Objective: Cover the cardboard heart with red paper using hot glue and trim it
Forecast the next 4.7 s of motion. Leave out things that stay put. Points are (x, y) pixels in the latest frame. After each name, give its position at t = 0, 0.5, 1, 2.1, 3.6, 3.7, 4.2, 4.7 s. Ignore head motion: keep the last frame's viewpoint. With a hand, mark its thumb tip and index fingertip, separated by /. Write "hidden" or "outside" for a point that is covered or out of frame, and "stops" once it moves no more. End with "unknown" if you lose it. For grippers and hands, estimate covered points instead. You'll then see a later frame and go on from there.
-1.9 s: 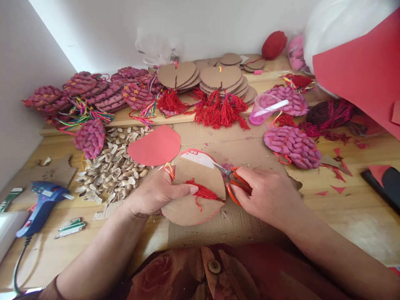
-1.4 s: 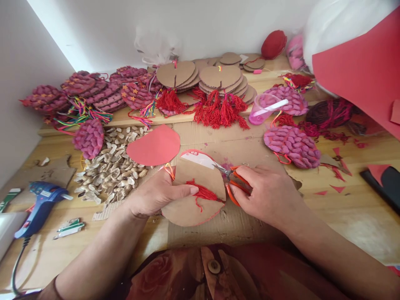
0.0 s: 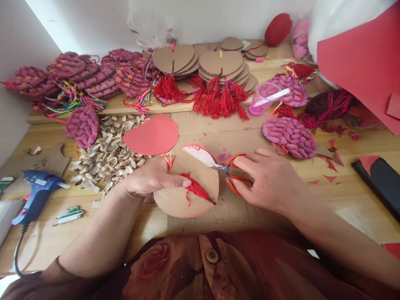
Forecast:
cardboard heart with red paper backing and tassel: (189, 181) (189, 186) (188, 185) (201, 137) (184, 140) stops
orange-handled scissors: (231, 171) (238, 171) (245, 166) (257, 146) (234, 155) stops
left hand: (192, 184)/(200, 172) (190, 190)/(200, 175) (190, 190)/(201, 176) (186, 171)/(199, 139) (200, 155)/(189, 142) (199, 155)/(188, 142) (199, 155)/(189, 142) (199, 155)/(187, 139)
right hand: (234, 176)/(237, 169) (242, 174)/(249, 169) (239, 172)/(250, 173) (230, 145)/(238, 150) (228, 152)/(228, 169) (227, 154)/(228, 170) (223, 156)/(232, 171) (227, 154)/(233, 171)

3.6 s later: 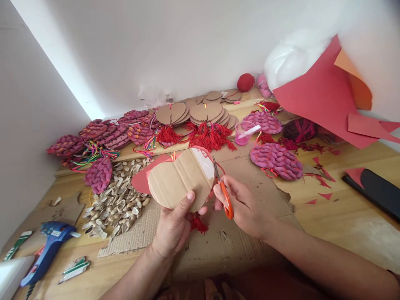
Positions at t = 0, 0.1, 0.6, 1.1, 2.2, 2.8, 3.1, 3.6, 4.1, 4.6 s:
left hand: (194, 191)/(186, 178) (194, 191)/(186, 178) (193, 191)/(186, 179) (194, 190)/(184, 176) (195, 190)/(185, 175) (194, 191)/(185, 174) (192, 190)/(184, 173) (188, 190)/(185, 178) (186, 190)/(184, 187) (185, 189)/(184, 185)
right hand: (215, 186)/(220, 200) (214, 188)/(221, 201) (212, 190)/(224, 201) (214, 188)/(225, 202) (212, 190)/(226, 200) stops

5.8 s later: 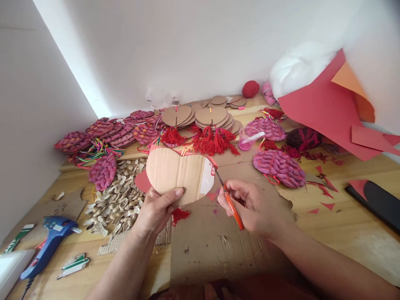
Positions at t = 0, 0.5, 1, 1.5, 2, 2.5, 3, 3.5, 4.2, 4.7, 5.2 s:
cardboard heart with red paper backing and tassel: (181, 176) (184, 177) (183, 176) (183, 178) (184, 179) (182, 178) (181, 178) (183, 180) (185, 183) (189, 187) (190, 187)
orange-handled scissors: (227, 196) (228, 196) (228, 196) (229, 196) (230, 198) (231, 198) (231, 199) (232, 200) (241, 202) (240, 205) (240, 205)
left hand: (183, 189)/(175, 192) (186, 191)/(178, 189) (184, 190)/(176, 187) (186, 192)/(180, 176) (184, 191)/(180, 172) (181, 191)/(177, 172) (179, 192)/(175, 170) (180, 195)/(179, 176) (184, 198)/(183, 180) (188, 199)/(187, 184) (189, 199)/(189, 185)
right hand: (213, 202)/(232, 206) (214, 199)/(234, 207) (214, 200)/(233, 207) (215, 202)/(240, 208) (220, 204)/(240, 209) (221, 207)/(240, 210) (221, 204)/(238, 210) (222, 205)/(238, 211) (228, 207)/(247, 214) (227, 213)/(249, 213) (229, 212)/(249, 213)

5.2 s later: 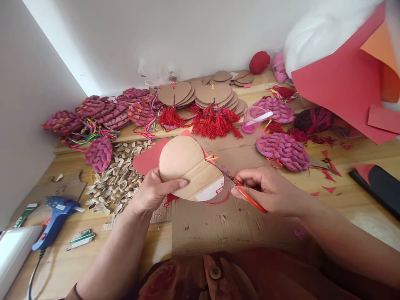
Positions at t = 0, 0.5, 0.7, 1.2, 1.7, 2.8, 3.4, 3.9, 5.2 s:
cardboard heart with red paper backing and tassel: (190, 170) (193, 174) (193, 174) stops
orange-handled scissors: (241, 187) (243, 189) (243, 190) (242, 189) (243, 190) (244, 192) (245, 193) (247, 195) (243, 192)
left hand: (189, 182)/(188, 168) (189, 187)/(190, 173) (189, 188)/(190, 173) (190, 187)/(191, 172) (191, 190)/(192, 175) stops
right hand: (230, 195)/(250, 196) (232, 198)/(249, 199) (231, 198)/(251, 198) (230, 197)/(254, 195) (233, 201)/(252, 199) (235, 201)/(256, 200) (233, 203)/(247, 205) stops

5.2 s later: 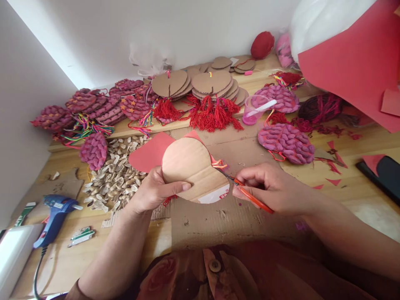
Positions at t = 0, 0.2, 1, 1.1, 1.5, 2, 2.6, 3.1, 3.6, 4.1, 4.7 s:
cardboard heart with red paper backing and tassel: (193, 172) (193, 171) (189, 165) (194, 176) (206, 171) (188, 153) (182, 159) (183, 162) (184, 165) stops
orange-handled scissors: (244, 187) (244, 187) (261, 157) (253, 156) (248, 163) (228, 174) (227, 195) (228, 195) (226, 195) (225, 195) (223, 196)
left hand: (189, 187)/(190, 172) (190, 186)/(190, 171) (182, 171)/(181, 161) (186, 179)/(187, 167) (175, 162)/(172, 149) (179, 158)/(179, 151) (173, 159)/(175, 152) (174, 160)/(176, 155) (177, 163)/(179, 157) stops
right hand: (231, 197)/(245, 200) (231, 196)/(248, 199) (242, 170)/(256, 170) (242, 163)/(252, 166) (230, 165)/(238, 165) (215, 173)/(220, 178) (212, 210)/(231, 206) (215, 210)/(231, 206) (212, 209)/(229, 205) (215, 211)/(233, 204) (212, 208)/(231, 207)

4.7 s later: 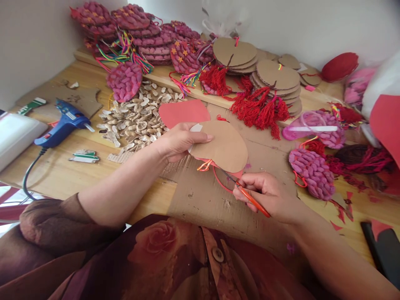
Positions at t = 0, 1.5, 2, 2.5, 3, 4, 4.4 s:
cardboard heart with red paper backing and tassel: (219, 145) (222, 148) (227, 142) (228, 139) (225, 144) (224, 147) (224, 140)
left hand: (214, 139)/(217, 134) (218, 141)/(220, 136) (218, 138)/(217, 142) (218, 135)/(222, 150) (213, 141)/(222, 149) (214, 143)/(222, 150) (212, 137)/(221, 144)
right hand: (230, 194)/(243, 202) (224, 192)/(232, 199) (226, 190)/(238, 198) (226, 189)/(237, 196) (224, 190)/(235, 195) (225, 190)/(236, 198) (226, 193)/(238, 198)

